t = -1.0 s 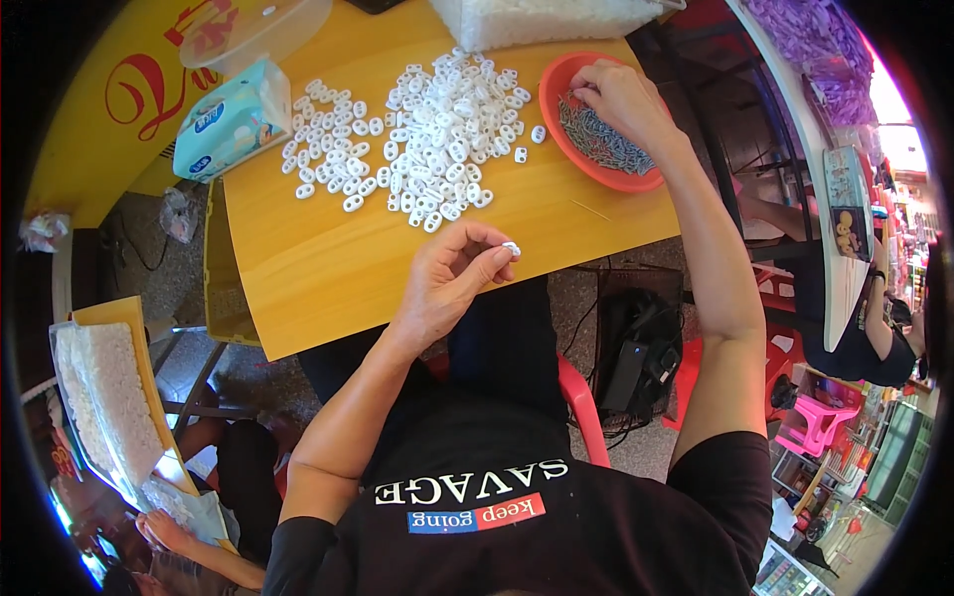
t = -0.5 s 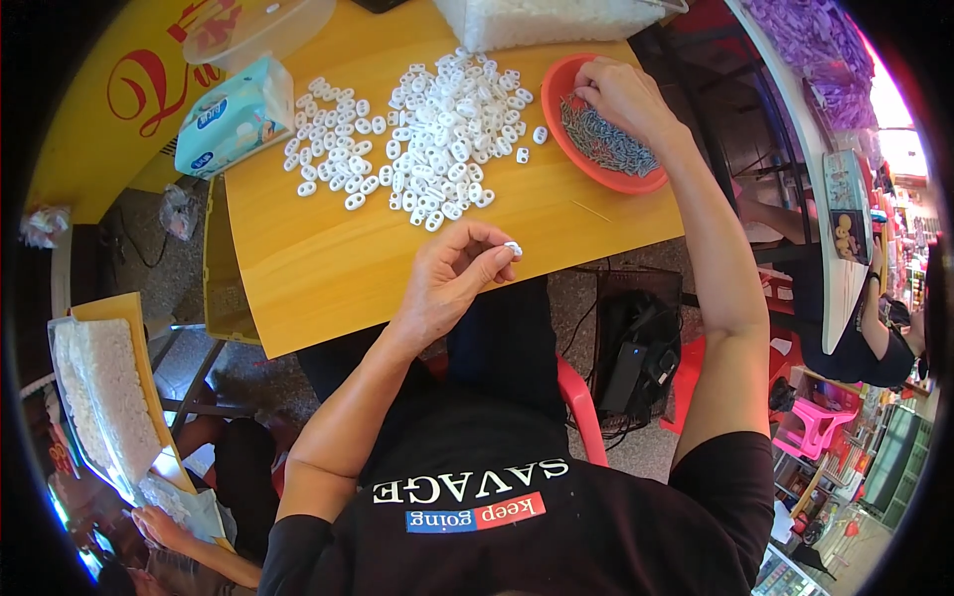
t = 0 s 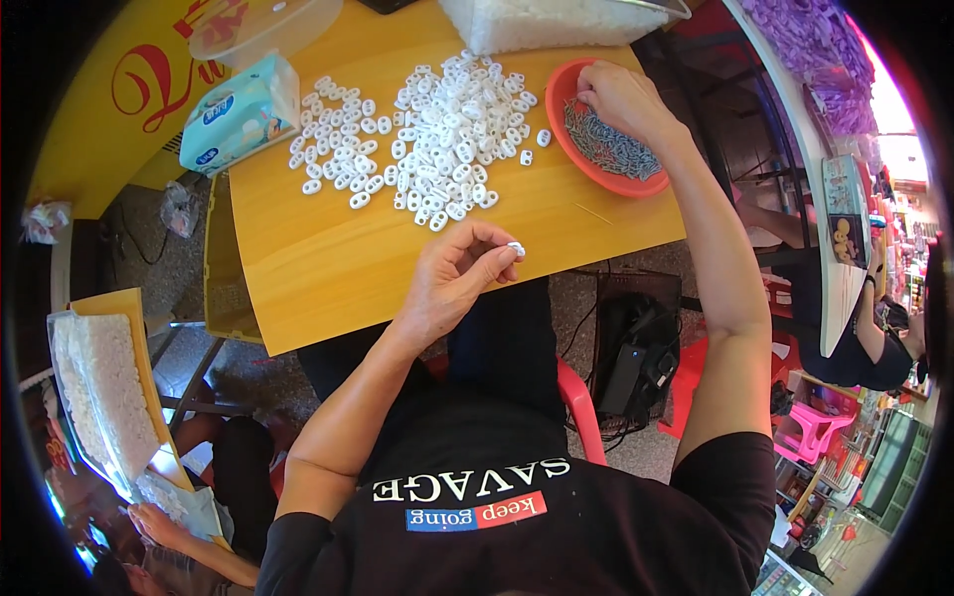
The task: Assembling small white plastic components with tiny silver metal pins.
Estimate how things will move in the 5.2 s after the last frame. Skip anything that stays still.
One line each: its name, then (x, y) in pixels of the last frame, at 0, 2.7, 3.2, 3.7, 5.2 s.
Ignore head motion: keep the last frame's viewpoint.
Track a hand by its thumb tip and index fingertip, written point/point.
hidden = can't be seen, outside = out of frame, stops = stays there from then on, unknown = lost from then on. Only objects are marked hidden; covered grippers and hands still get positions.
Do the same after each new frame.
white oval plastic piece: (516, 249) (513, 243) (513, 242) (513, 242) (482, 251)
tiny silver metal pin: hidden (593, 82) (595, 81) (598, 75) (494, 244)
left hand: (508, 253)/(511, 246) (504, 247)/(506, 239) (503, 246)/(507, 239) (504, 246)/(506, 239) (473, 255)/(477, 252)
right hand: (588, 93)/(594, 90) (601, 81)/(594, 81) (608, 73)/(599, 75) (607, 77)/(599, 76) (501, 231)/(495, 230)

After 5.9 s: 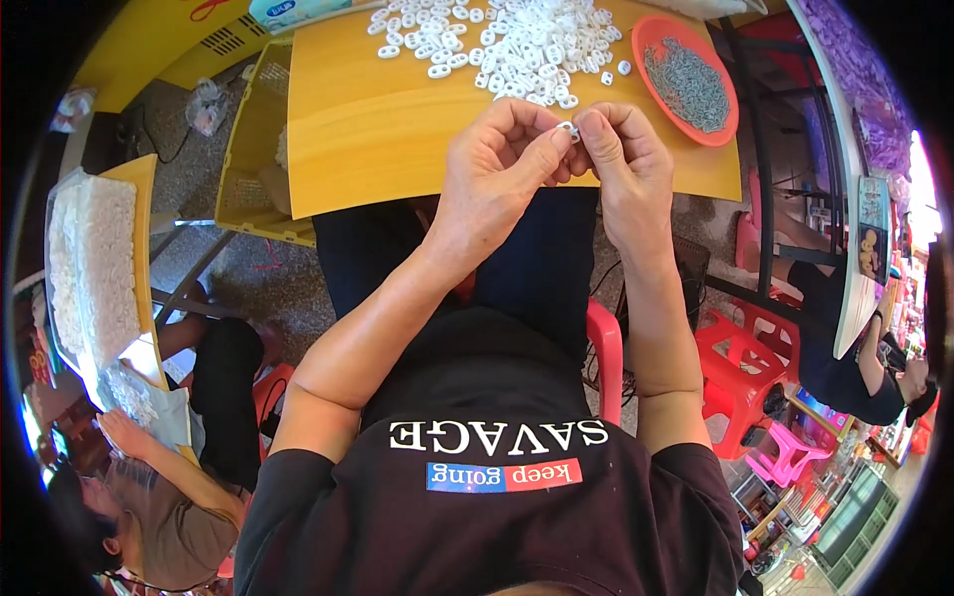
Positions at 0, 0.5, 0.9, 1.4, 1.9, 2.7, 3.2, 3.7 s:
white oval plastic piece: (568, 130) (554, 142) (523, 132) (530, 142) (545, 139) (545, 145) (546, 153) (526, 133)
tiny silver metal pin: (575, 130) (552, 130) (535, 130) (539, 145) hidden hidden hidden (537, 132)
left hand: (563, 132)/(563, 134) (551, 145)/(547, 147) (518, 132)/(520, 135) (526, 145)/(527, 147) (542, 142)/(543, 144) (547, 150)/(544, 152) (546, 155)/(541, 159) (521, 133)/(522, 136)
right hand: (590, 118)/(578, 122) (571, 131)/(563, 137) (558, 126)/(541, 126) (552, 146)/(556, 139) (557, 141)/(559, 142) (557, 152)/(570, 157) (554, 157)/(566, 161) (572, 108)/(584, 95)

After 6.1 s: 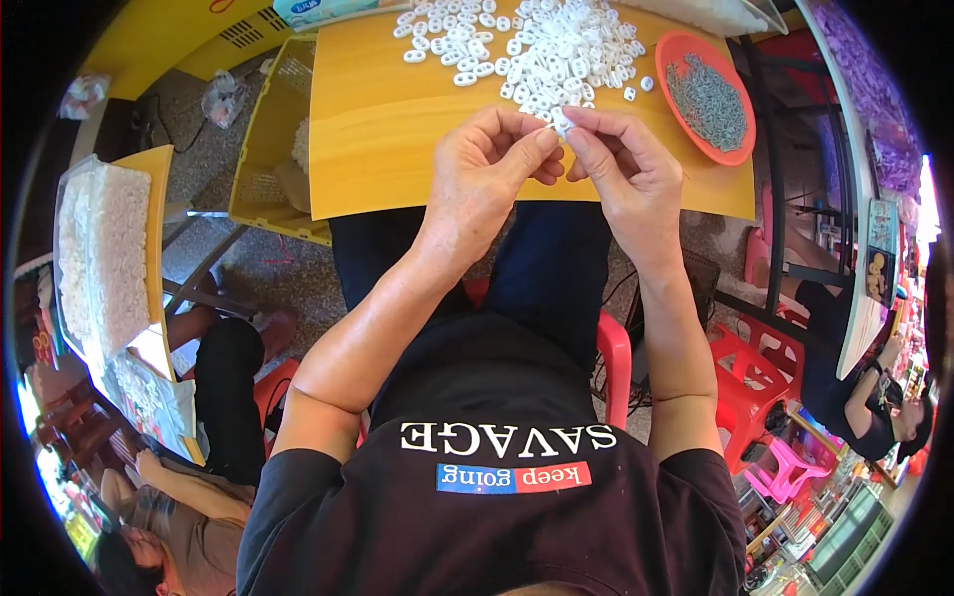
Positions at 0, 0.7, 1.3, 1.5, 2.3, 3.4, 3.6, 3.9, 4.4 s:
white oval plastic piece: (553, 128) (525, 152) (425, 132) (249, 105) hidden hidden hidden hidden hidden
white oval plastic piece: (563, 124) (518, 150) (404, 135) (250, 103) hidden hidden hidden hidden hidden
white oval plastic piece: (629, 92) (629, 92) (629, 92) (629, 92) (629, 93) (599, 130) (599, 146) (587, 147) (577, 131)
left hand: (550, 132)/(549, 136) (522, 157)/(561, 146) (417, 139)/(437, 110) (276, 100)/(258, 78) (560, 158)/(576, 136) (596, 137)/(594, 136) (594, 152)/(592, 152) (580, 153)/(579, 150) (570, 132)/(570, 135)
right hand: (577, 138)/(571, 116) (542, 157)/(547, 86) (473, 150)/(485, 75) (546, 136)/(537, 104) (631, 101)/(636, 97) (609, 132)/(611, 125) (610, 149)/(610, 139) (644, 122)/(642, 113) (635, 100)/(636, 95)

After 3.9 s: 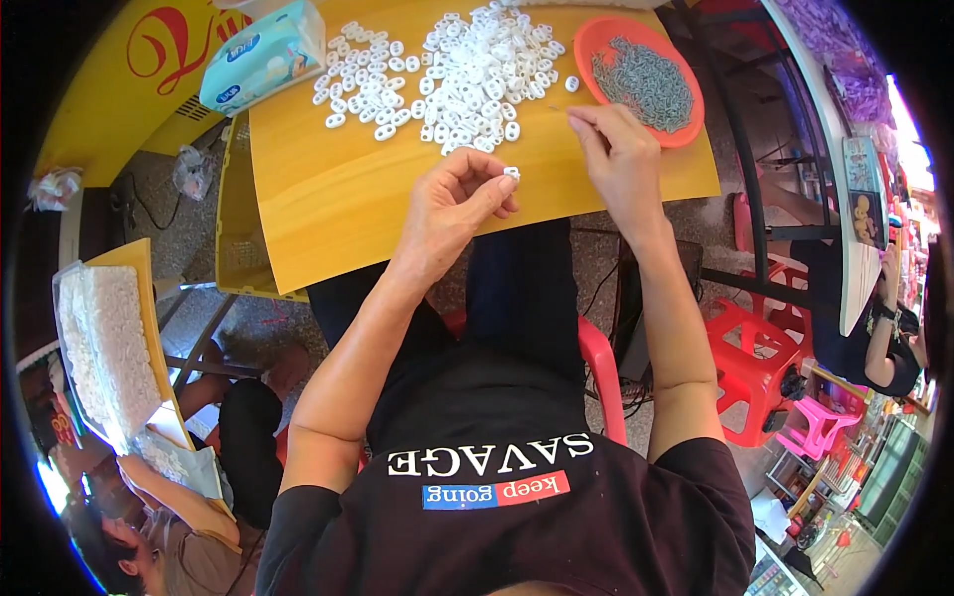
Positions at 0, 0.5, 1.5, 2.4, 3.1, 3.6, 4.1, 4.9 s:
white oval plastic piece: (511, 173) (496, 161) (482, 151) (461, 152) (482, 202) (450, 180) (466, 169) (467, 156)
tiny silver metal pin: hidden hidden (497, 147) (475, 154) (469, 168) (466, 178) (480, 165) hidden
white oval plastic piece: (511, 131) (511, 131) (511, 131) (511, 131) (511, 131) (513, 131) (529, 129) (497, 146)
left hand: (509, 179)/(510, 175) (491, 162)/(496, 164) (479, 158)/(482, 157) (463, 156)/(464, 158) (486, 211)/(482, 208) (449, 185)/(452, 186) (466, 175)/(468, 174) (469, 162)/(471, 162)
right hand: (573, 127)/(570, 118) (564, 104)/(565, 98) (515, 141)/(501, 139) (485, 149)/(479, 146) (496, 204)/(506, 204) (519, 139)/(525, 128) (541, 135)/(533, 111) (512, 154)/(500, 124)

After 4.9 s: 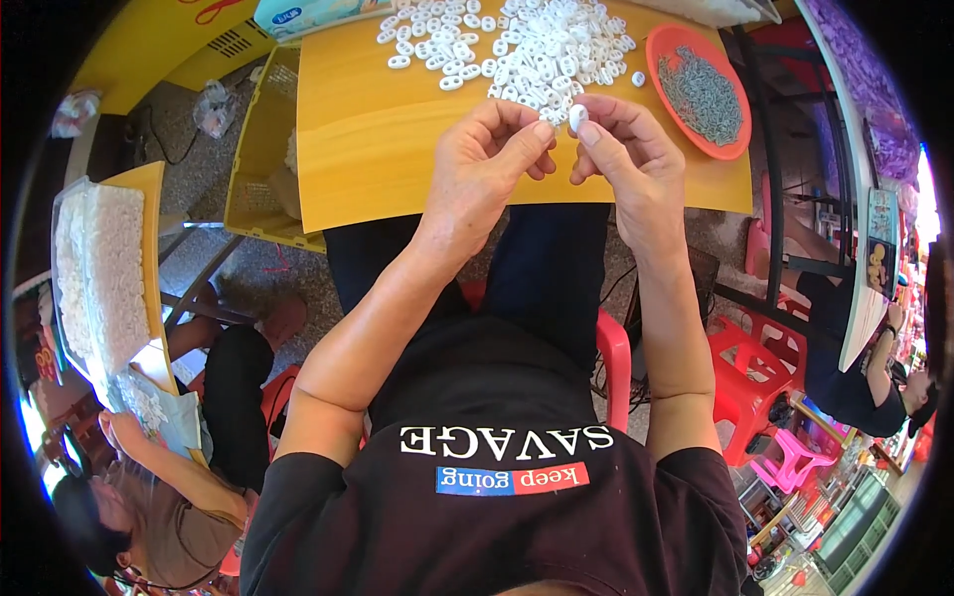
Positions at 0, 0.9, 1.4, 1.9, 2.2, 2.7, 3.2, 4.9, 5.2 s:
white oval plastic piece: (577, 118) (569, 129) (583, 115) (579, 116) (577, 117) (568, 118) (551, 117) hidden hidden
white oval plastic piece: hidden hidden hidden hidden hidden hidden hidden (562, 109) (583, 111)
left hand: (547, 126)/(545, 128) (538, 117)/(541, 116) (552, 127)/(548, 122) (551, 129)/(546, 125) (551, 129)/(546, 126) (543, 126)/(537, 126) (538, 127)/(536, 128) (287, 143)/(262, 118) (425, 147)/(425, 113)
right hand: (590, 128)/(581, 98) (578, 136)/(579, 117) (602, 123)/(590, 113) (596, 125)/(591, 112) (592, 126)/(591, 111) (582, 126)/(584, 108) (561, 131)/(564, 113) (571, 115)/(573, 105) (590, 118)/(593, 112)

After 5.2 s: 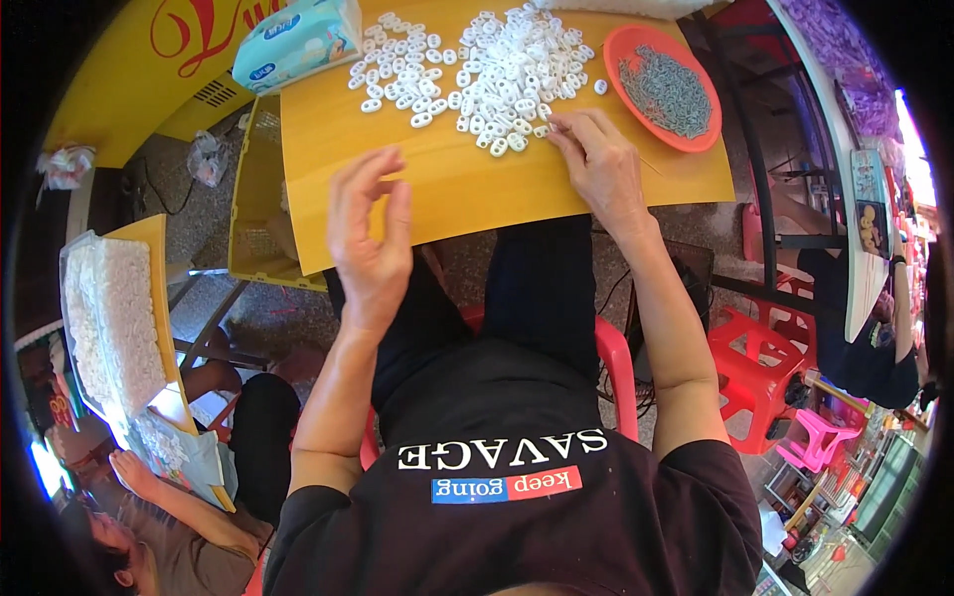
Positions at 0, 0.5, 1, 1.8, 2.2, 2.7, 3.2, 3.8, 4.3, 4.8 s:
white oval plastic piece: (550, 128) (565, 140) (561, 155) (587, 159) (585, 161) (588, 171) (584, 165) (557, 148) (558, 162) (557, 169)
tiny silver metal pin: hidden hidden hidden hidden hidden hidden (632, 49) (570, 142) (565, 161) (565, 168)
left hand: (402, 185)/(397, 154) (541, 161)/(546, 147) (554, 158)/(553, 151) (584, 163)/(584, 162) (577, 166)/(580, 165) (576, 175)/(578, 172) (574, 169)/(577, 165) (551, 151)/(548, 148) (548, 166)/(546, 166) (551, 175)/(545, 174)
right hand: (557, 133)/(560, 127) (578, 142)/(567, 124) (571, 165)/(567, 156) (599, 161)/(597, 159) (599, 158)/(603, 156) (635, 60)/(636, 55) (639, 49)/(640, 50) (589, 129)/(570, 123) (580, 147)/(557, 148) (579, 153)/(560, 153)

